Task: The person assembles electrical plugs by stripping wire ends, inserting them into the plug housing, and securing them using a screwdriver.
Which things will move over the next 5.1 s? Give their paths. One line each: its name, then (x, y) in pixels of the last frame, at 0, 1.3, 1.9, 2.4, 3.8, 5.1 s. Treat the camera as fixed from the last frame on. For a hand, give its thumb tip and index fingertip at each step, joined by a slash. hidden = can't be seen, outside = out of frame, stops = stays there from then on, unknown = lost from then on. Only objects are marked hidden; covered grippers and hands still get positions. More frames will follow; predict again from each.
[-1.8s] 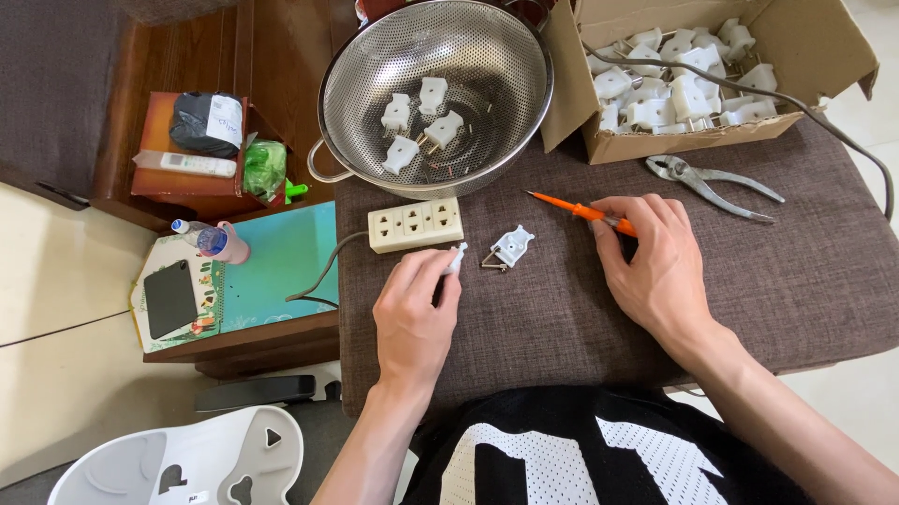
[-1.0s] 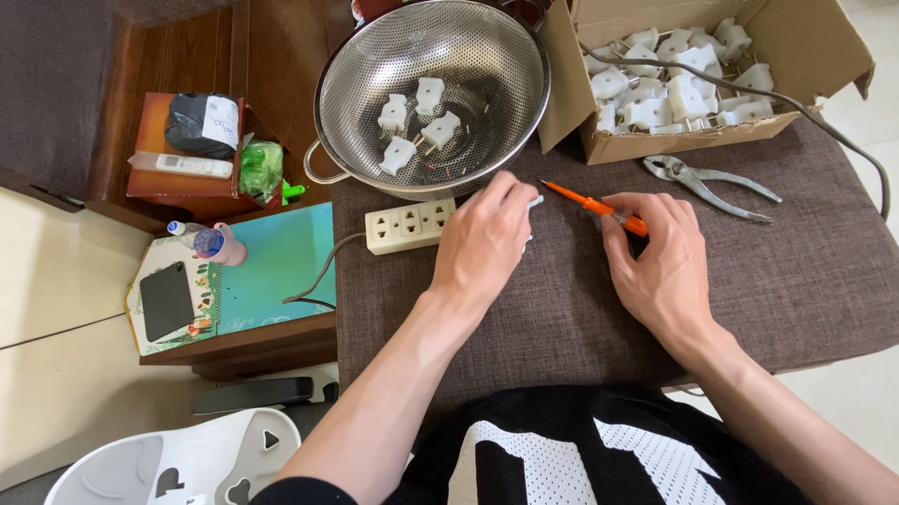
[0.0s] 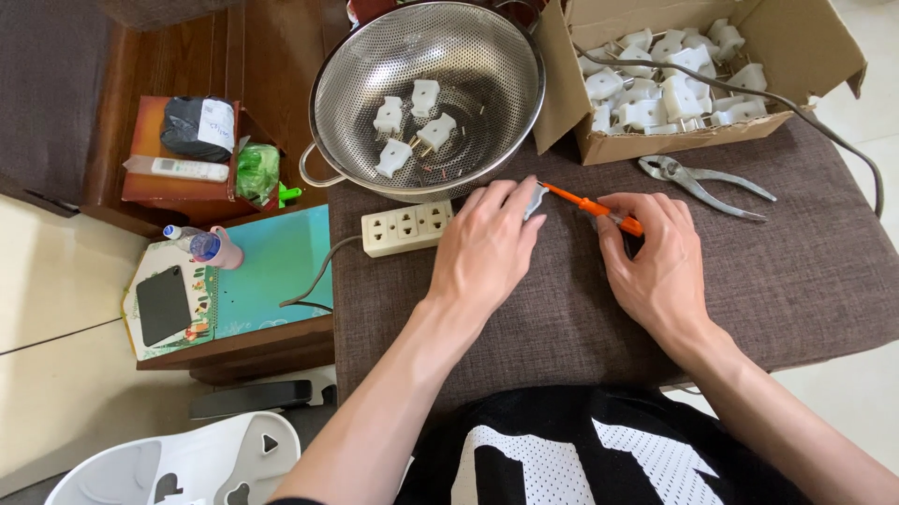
white plug housing half: (517, 242) (517, 242) (533, 235) (533, 234) (480, 220) hidden
left hand: (535, 221)/(530, 188) (488, 256)/(502, 246) (530, 262)/(526, 244) (516, 256)/(532, 236) (486, 237)/(479, 209) (442, 273)/(454, 253)
right hand: (605, 223)/(604, 202) (612, 220)/(610, 199) (614, 219)/(611, 199) (615, 219)/(613, 200) (637, 200)/(618, 191) (629, 217)/(622, 187)

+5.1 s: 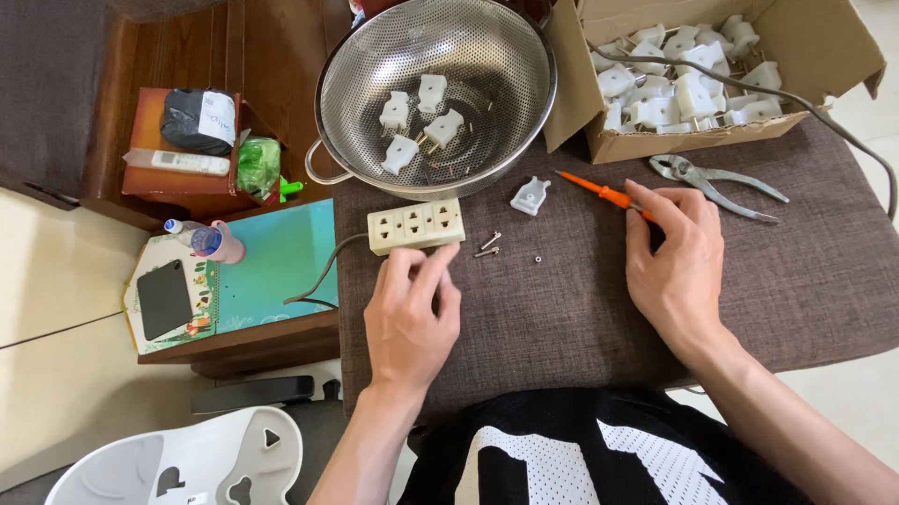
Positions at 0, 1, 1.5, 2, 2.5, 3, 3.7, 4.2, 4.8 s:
white plug housing half: (530, 196) (530, 196) (527, 205) (586, 164) (558, 216) (557, 218) (555, 217) (559, 213) (550, 212)
left hand: (443, 271)/(456, 251) (425, 284)/(455, 266) (425, 284)/(455, 267) (424, 281)/(453, 265) (424, 281)/(454, 264) (432, 284)/(458, 270) (428, 282)/(459, 263) (429, 283)/(460, 265) (422, 280)/(454, 269)
right hand: (634, 215)/(628, 185) (640, 213)/(629, 186) (541, 223)/(525, 202) (597, 166)/(591, 155) (570, 231)/(565, 222) (586, 222)/(574, 208) (587, 222)/(572, 210) (575, 223)/(572, 202) (566, 225)/(558, 207)

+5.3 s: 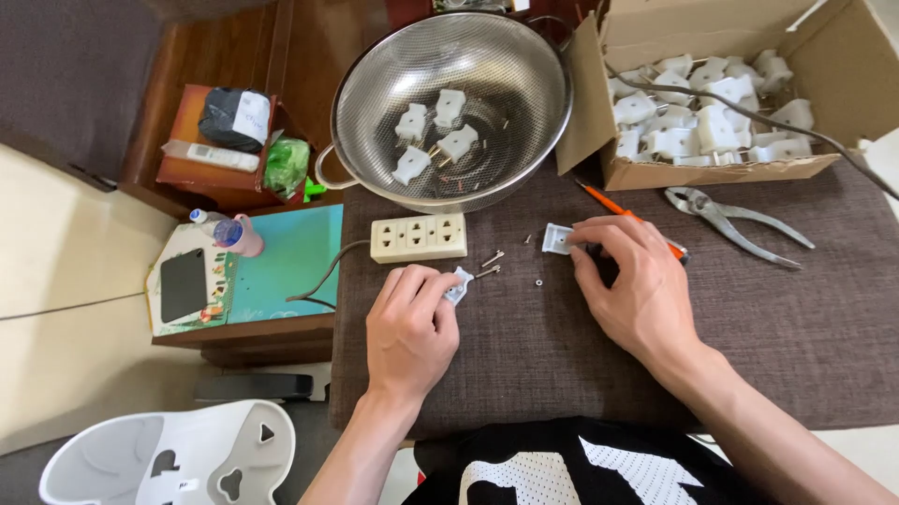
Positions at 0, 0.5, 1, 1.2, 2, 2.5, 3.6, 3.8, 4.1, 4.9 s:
grey electrical cable: (808, 133) (808, 133) (731, 101) (748, 115) (852, 318) (554, 359) (555, 364) (554, 365) (554, 366) (556, 372)
left hand: (427, 295)/(456, 289) (427, 295)/(455, 282) (425, 292)/(450, 280) (424, 291)/(449, 279) (495, 236)/(486, 202) (468, 268)/(470, 247) (486, 290)/(489, 286) (490, 293)/(492, 290) (497, 294)/(502, 295) (501, 297)/(509, 286)
right hand: (576, 254)/(571, 241) (692, 115)/(695, 94) (711, 115)/(719, 94) (711, 114)/(730, 92) (675, 247)/(662, 247) (561, 341)/(568, 364) (533, 285)/(526, 272) (532, 287)/(527, 283) (531, 285)/(525, 287) (539, 275)/(542, 297)

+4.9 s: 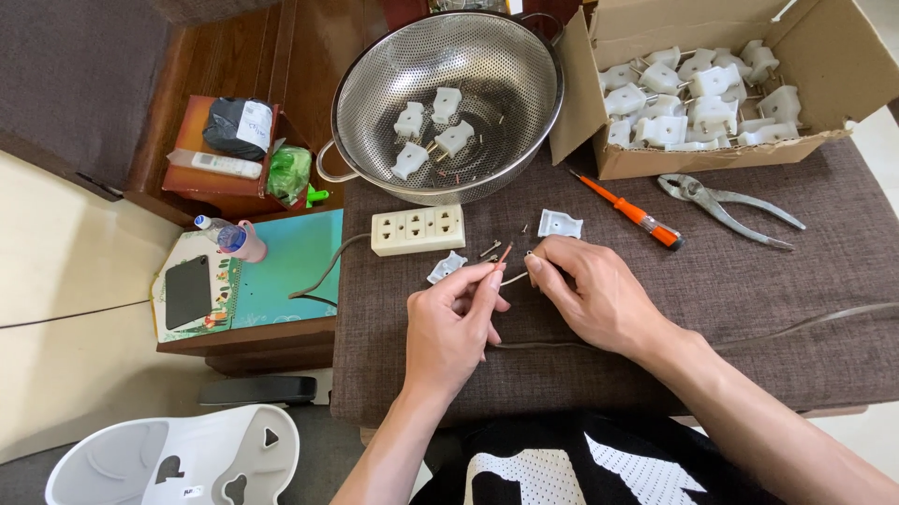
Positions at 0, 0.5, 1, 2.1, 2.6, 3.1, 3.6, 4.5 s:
grey electrical cable: (548, 345) (545, 349) (545, 349) (543, 345) (544, 342) (500, 279) (668, 330) (683, 303)
left hand: (496, 280)/(503, 270) (503, 291)/(514, 280) (500, 288)/(514, 278) (484, 273)/(499, 271) (484, 271)/(495, 259) (462, 239)/(484, 248) (514, 274)/(512, 264) (486, 268)/(482, 265)
right hand: (532, 259)/(536, 281) (526, 263)/(524, 269) (531, 258)/(528, 267) (524, 271)/(519, 267) (531, 253)/(529, 259) (516, 263)/(515, 270) (524, 300)/(522, 302) (553, 263)/(552, 261)

